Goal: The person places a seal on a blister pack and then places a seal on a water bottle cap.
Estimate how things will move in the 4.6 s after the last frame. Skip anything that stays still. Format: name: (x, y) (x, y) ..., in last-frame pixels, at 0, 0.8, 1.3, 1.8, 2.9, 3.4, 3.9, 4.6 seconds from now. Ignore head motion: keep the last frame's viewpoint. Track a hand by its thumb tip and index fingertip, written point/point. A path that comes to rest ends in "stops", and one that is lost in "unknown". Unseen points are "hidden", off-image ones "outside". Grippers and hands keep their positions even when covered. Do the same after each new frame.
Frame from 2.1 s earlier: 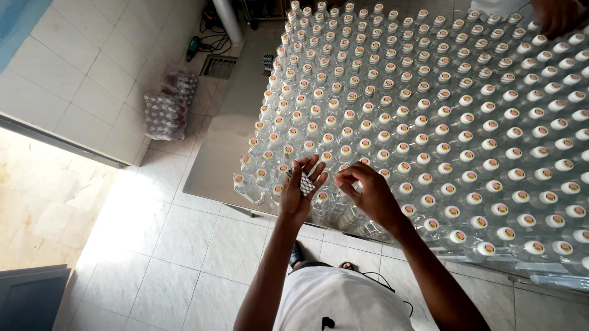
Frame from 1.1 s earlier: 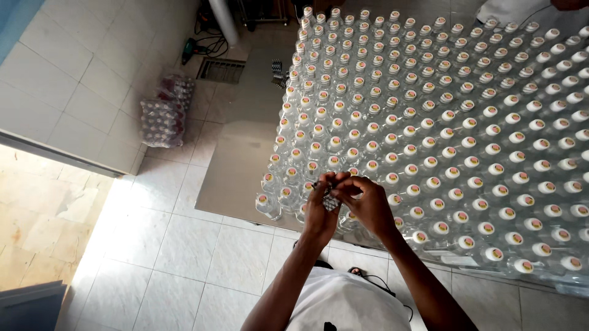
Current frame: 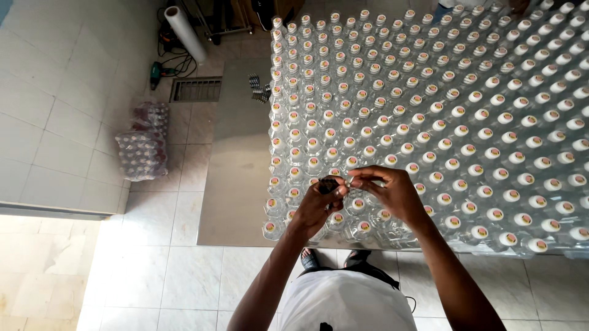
stack of patterned cap seals: (327, 188) (335, 181) (335, 183) (345, 189) hidden (321, 190) (312, 199) (315, 199)
clear plastic cap seal: (348, 183) (361, 179) (359, 186) (360, 195) (358, 199) (358, 203) (358, 203) hidden
left hand: (346, 188)/(345, 186) (355, 186)/(351, 179) (355, 189)/(352, 181) (355, 193)/(356, 190) (353, 199)/(357, 191) (334, 194)/(336, 181) (304, 178)/(318, 174) (306, 180)/(316, 180)
right hand: (355, 184)/(351, 174) (366, 185)/(365, 180) (364, 192)/(363, 187) (364, 199)/(367, 200) (363, 210)/(359, 196) (357, 211)/(355, 199) (344, 192)/(343, 186) (323, 194)/(320, 187)

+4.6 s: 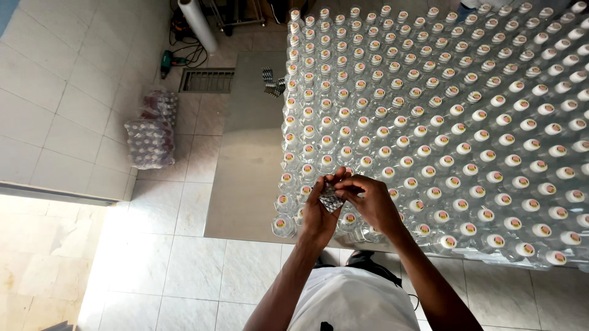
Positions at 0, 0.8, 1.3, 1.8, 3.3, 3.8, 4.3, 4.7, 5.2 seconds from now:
stack of patterned cap seals: (329, 198) (328, 191) (328, 183) (329, 177) (310, 174) (300, 191) (311, 214) (302, 215) (287, 186)
clear plastic cap seal: (332, 188) (343, 184) (349, 187) (350, 187) (344, 195) hidden hidden hidden hidden
clear plastic cap seal: hidden hidden hidden hidden hidden hidden hidden (307, 200) (302, 174)
left hand: (321, 178)/(332, 178) (341, 183)/(345, 188) (351, 189)/(347, 183) (349, 185)/(345, 179) (326, 177)/(324, 173) (295, 173)/(303, 169) (300, 192)/(311, 190) (289, 193)/(301, 194) (296, 174)/(299, 186)
right hand: (337, 193)/(335, 186) (348, 183)/(345, 180) (354, 189)/(355, 187) (358, 188)/(360, 187) (350, 202)/(337, 185) (341, 198)/(336, 185) (312, 205)/(314, 199) (309, 203)/(308, 196) (306, 179)/(308, 170)

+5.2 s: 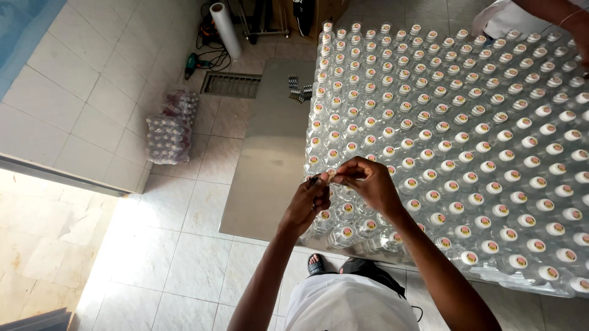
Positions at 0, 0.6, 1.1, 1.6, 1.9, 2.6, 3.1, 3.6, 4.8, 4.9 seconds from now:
stack of patterned cap seals: (315, 187) (310, 148) (316, 148) (297, 134) (268, 153) (263, 173) (278, 173) (291, 147) stops
clear plastic cap seal: (330, 177) (333, 148) (332, 152) (333, 154) hidden hidden hidden hidden hidden hidden
clear plastic cap seal: hidden hidden hidden hidden hidden (263, 159) (283, 157) (305, 138) (311, 139) (312, 140)
left hand: (325, 176)/(327, 187) (330, 147)/(327, 145) (327, 148)/(329, 146) (313, 131)/(314, 130) (280, 148)/(286, 147) (256, 152)/(266, 146) (280, 155)/(289, 161) (303, 140)/(305, 144) (308, 144)/(310, 138) (308, 145)/(309, 138)
right hand: (335, 181)/(338, 173) (340, 147)/(340, 144) (335, 150)/(336, 146) (336, 160)/(331, 147) (334, 160)/(327, 150) (263, 169)/(269, 157) (285, 163)/(287, 152) (306, 137)/(304, 131) (313, 144)/(313, 140) (313, 145)/(313, 136)

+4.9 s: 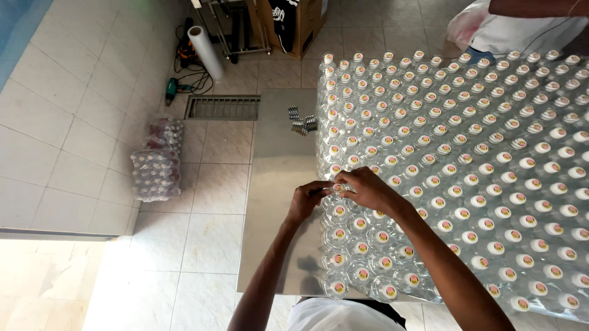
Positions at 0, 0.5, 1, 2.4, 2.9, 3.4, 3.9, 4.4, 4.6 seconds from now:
stack of patterned cap seals: (314, 192) (314, 195) (304, 202) (324, 197) (333, 189) (329, 191) (314, 167) (315, 170) (316, 173)
clear plastic cap seal: hidden hidden hidden hidden (334, 177) (339, 174) (339, 166) stops
left hand: (331, 192)/(331, 183) (332, 193)/(331, 186) (302, 185)/(310, 180) (312, 183)/(319, 180) (317, 173)/(326, 171) (332, 175)/(337, 181) (335, 161)/(332, 162) (332, 162)/(333, 159) (333, 171)/(332, 164)
right hand: (340, 195)/(338, 185) (338, 199)/(333, 184) (338, 198)/(332, 182) (333, 194)/(327, 189) (342, 181)/(335, 176) (348, 175)/(347, 175) (345, 167)/(346, 165) (342, 168)/(343, 166) (342, 171)/(341, 168)

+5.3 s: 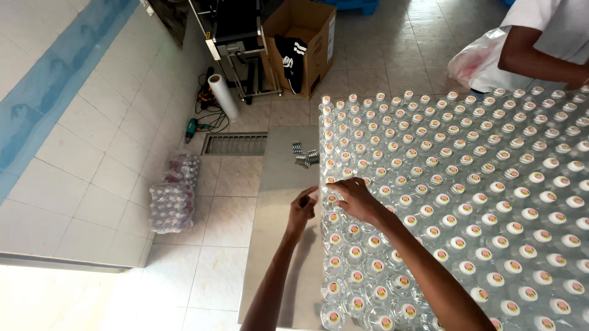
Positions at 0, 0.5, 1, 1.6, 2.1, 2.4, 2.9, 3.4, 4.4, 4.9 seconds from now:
stack of patterned cap seals: (304, 201) (324, 212) (335, 225) (366, 214) (374, 209) (382, 212) (356, 202) (364, 204) (375, 212) hidden
clear plastic cap seal: hidden hidden (337, 212) (386, 214) (399, 214) (399, 216) (376, 202) (384, 205) (395, 214) (392, 221)
left hand: (316, 200)/(317, 189) (316, 195)/(324, 185) (322, 204)/(336, 203) (385, 213)/(382, 220) (397, 215)/(394, 215) (394, 214)/(392, 215) (375, 197)/(377, 198) (383, 202)/(384, 203) (391, 212)/(391, 212) (388, 217)/(388, 217)
right hand: (336, 203)/(328, 188) (325, 209)/(330, 203) (338, 221)/(339, 214) (390, 223)/(392, 213) (403, 223)/(405, 216) (406, 225)/(408, 222) (398, 247)/(392, 227) (398, 244)/(394, 228) (401, 221)/(405, 221) (398, 227)/(403, 228)

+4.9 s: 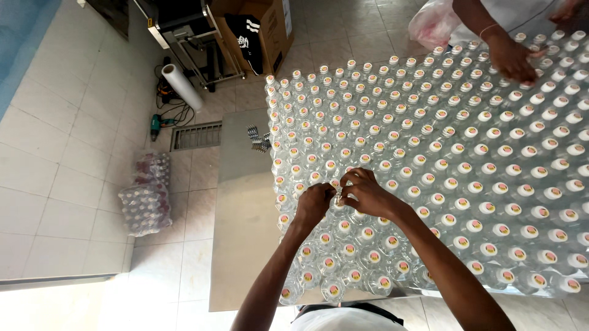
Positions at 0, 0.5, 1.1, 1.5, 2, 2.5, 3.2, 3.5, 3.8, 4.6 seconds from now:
stack of patterned cap seals: hidden hidden (302, 199) (330, 238) (341, 274) (355, 270) (426, 266) (438, 270) (443, 289) hidden
clear plastic cap seal: hidden hidden hidden hidden (345, 265) (368, 259) (457, 263) (475, 268) (470, 280) (462, 284)
left hand: (333, 192)/(334, 192) (332, 200)/(334, 203) (314, 192)/(321, 187) (316, 219)/(328, 209) (326, 249)/(343, 247) (343, 249)/(358, 249) (450, 261)/(449, 264) (463, 264)/(461, 265) (460, 281)/(457, 277) (457, 295)/(454, 279)
right hand: (341, 202)/(346, 201) (339, 211)/(339, 195) (343, 211)/(333, 194) (330, 240)/(334, 229) (347, 271)/(348, 263) (379, 273)/(378, 264) (469, 273)/(464, 262) (494, 282)/(491, 277) (483, 284)/(484, 282) (471, 293)/(458, 276)

